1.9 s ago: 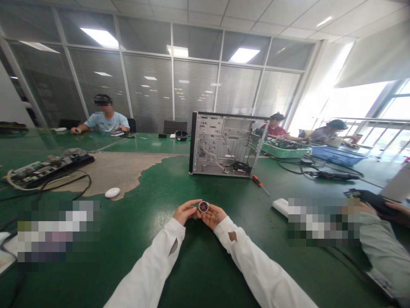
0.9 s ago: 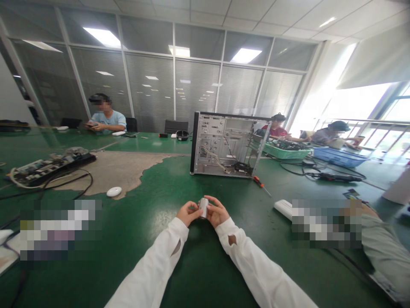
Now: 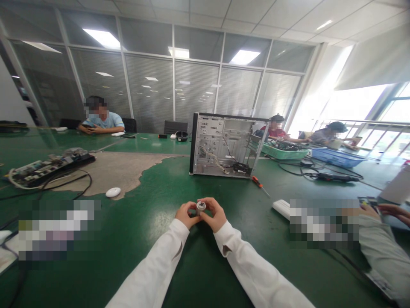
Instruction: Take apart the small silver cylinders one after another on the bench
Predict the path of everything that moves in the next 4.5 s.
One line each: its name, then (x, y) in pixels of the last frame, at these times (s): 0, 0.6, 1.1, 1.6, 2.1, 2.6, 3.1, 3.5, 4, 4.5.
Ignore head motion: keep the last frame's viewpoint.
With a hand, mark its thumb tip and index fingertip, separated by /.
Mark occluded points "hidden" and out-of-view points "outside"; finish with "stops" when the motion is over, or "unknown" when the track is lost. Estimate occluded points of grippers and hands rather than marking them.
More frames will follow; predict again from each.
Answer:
small silver cylinder: (201, 207) (198, 208) (199, 208) (197, 208) (197, 208) (198, 210) (197, 208) (192, 206) stops
tiny dark cylinder part: hidden hidden hidden hidden hidden hidden (208, 202) (208, 211) stops
left hand: (202, 218)/(198, 208) (194, 215)/(197, 206) (197, 217)/(197, 209) (199, 217)/(197, 207) (199, 216)/(198, 207) (200, 218)/(199, 207) (199, 217)/(197, 206) (193, 215)/(190, 203) stops
right hand: (199, 215)/(201, 203) (201, 217)/(202, 200) (200, 216)/(202, 200) (202, 215)/(202, 202) (200, 212)/(198, 202) (201, 209)/(199, 207) (209, 203)/(208, 202) (215, 214)/(210, 206) (220, 211)/(213, 205) (220, 211)/(212, 205)

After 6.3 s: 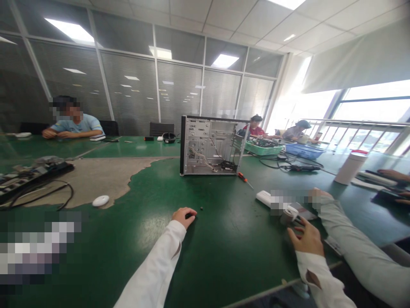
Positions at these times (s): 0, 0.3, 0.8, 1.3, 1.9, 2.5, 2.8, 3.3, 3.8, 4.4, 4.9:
small silver cylinder: hidden hidden hidden (274, 211) (274, 211) (274, 211) (275, 209) (268, 198) (186, 203) stops
left hand: (193, 217)/(196, 215) (193, 217)/(196, 215) (193, 218)/(195, 215) (193, 216)/(195, 214) (192, 217)/(195, 215) (192, 217)/(195, 215) (192, 217)/(195, 214) (192, 217)/(195, 215) (189, 216)/(184, 201) stops

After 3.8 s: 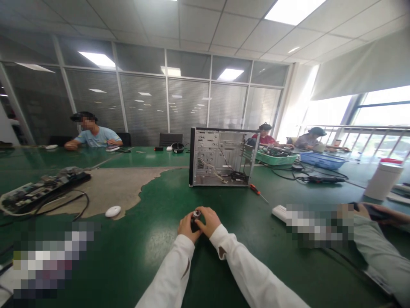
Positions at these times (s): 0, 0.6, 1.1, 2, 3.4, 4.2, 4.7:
small silver cylinder: (197, 216) (197, 217) (198, 218) (202, 216) (205, 219) stops
left hand: (200, 231)/(194, 214) (201, 228)/(195, 216) (199, 229)/(196, 217) (202, 223)/(198, 214) (208, 224)/(207, 212) (205, 225)/(205, 213) (205, 217)/(205, 214)
right hand: (199, 223)/(196, 211) (206, 227)/(203, 208) (204, 229)/(198, 213) (206, 219)/(209, 209) (208, 211)/(203, 222) (212, 210)/(213, 207) (213, 212)/(214, 205)

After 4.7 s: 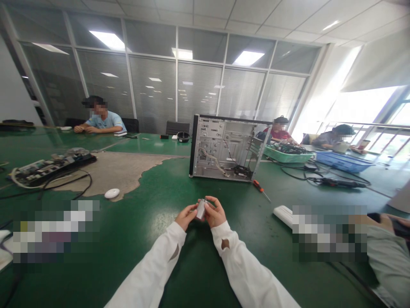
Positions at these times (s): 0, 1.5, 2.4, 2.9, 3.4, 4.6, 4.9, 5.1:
small silver cylinder: (201, 210) (196, 207) (195, 211) (195, 212) (195, 213) (189, 209) stops
left hand: (197, 210)/(199, 206) (197, 214)/(195, 203) (193, 221)/(193, 211) (193, 222)/(192, 212) (198, 220)/(196, 208) (189, 217)/(186, 208) stops
right hand: (206, 205)/(208, 199) (202, 208)/(206, 203) (197, 221)/(196, 205) (197, 220)/(194, 207) (200, 211)/(195, 207) (215, 215)/(213, 207) stops

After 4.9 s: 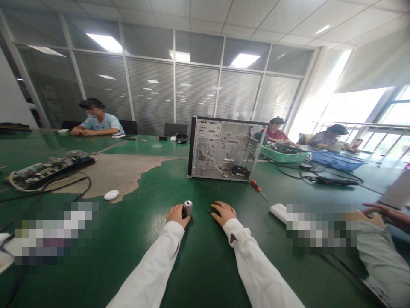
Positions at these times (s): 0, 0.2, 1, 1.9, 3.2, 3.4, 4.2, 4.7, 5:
small silver cylinder: (187, 208) (187, 208) (191, 210) (324, 254) hidden hidden hidden hidden hidden
small silver cylinder: hidden hidden hidden hidden hidden (303, 240) (303, 240) (306, 234) (290, 220)
left hand: (188, 217)/(185, 208) (187, 217)/(185, 208) (187, 219)/(190, 209) (195, 221)/(199, 217) stops
right hand: (214, 214)/(211, 206) (214, 214)/(211, 206) (205, 215)/(204, 201) (320, 260)/(329, 247) (297, 234)/(294, 228) (335, 243)/(335, 237) (328, 243)/(329, 243) (304, 234)/(303, 228) (288, 223)/(287, 214)

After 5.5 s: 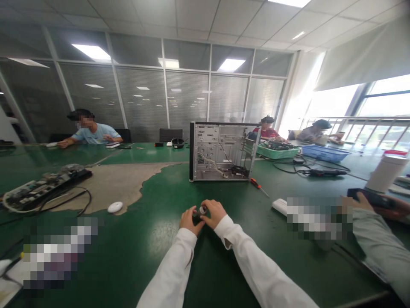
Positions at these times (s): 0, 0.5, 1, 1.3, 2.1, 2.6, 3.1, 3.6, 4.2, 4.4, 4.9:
left hand: (202, 223)/(197, 208) (200, 223)/(196, 207) (199, 222)/(198, 212) (197, 220)/(198, 210) (201, 223)/(198, 214) (203, 222)/(200, 213) (200, 215)/(193, 207) (195, 211)/(189, 208) (201, 215)/(196, 208) (205, 219)/(203, 209) (204, 227)/(207, 209)
right hand: (204, 218)/(203, 208) (206, 223)/(204, 204) (203, 223)/(203, 205) (205, 224)/(203, 206) (206, 222)/(202, 206) (204, 219)/(201, 210) (208, 210)/(207, 208) (207, 214)/(205, 212) (207, 213)/(205, 216) (209, 210)/(205, 215) (210, 210)/(210, 205)

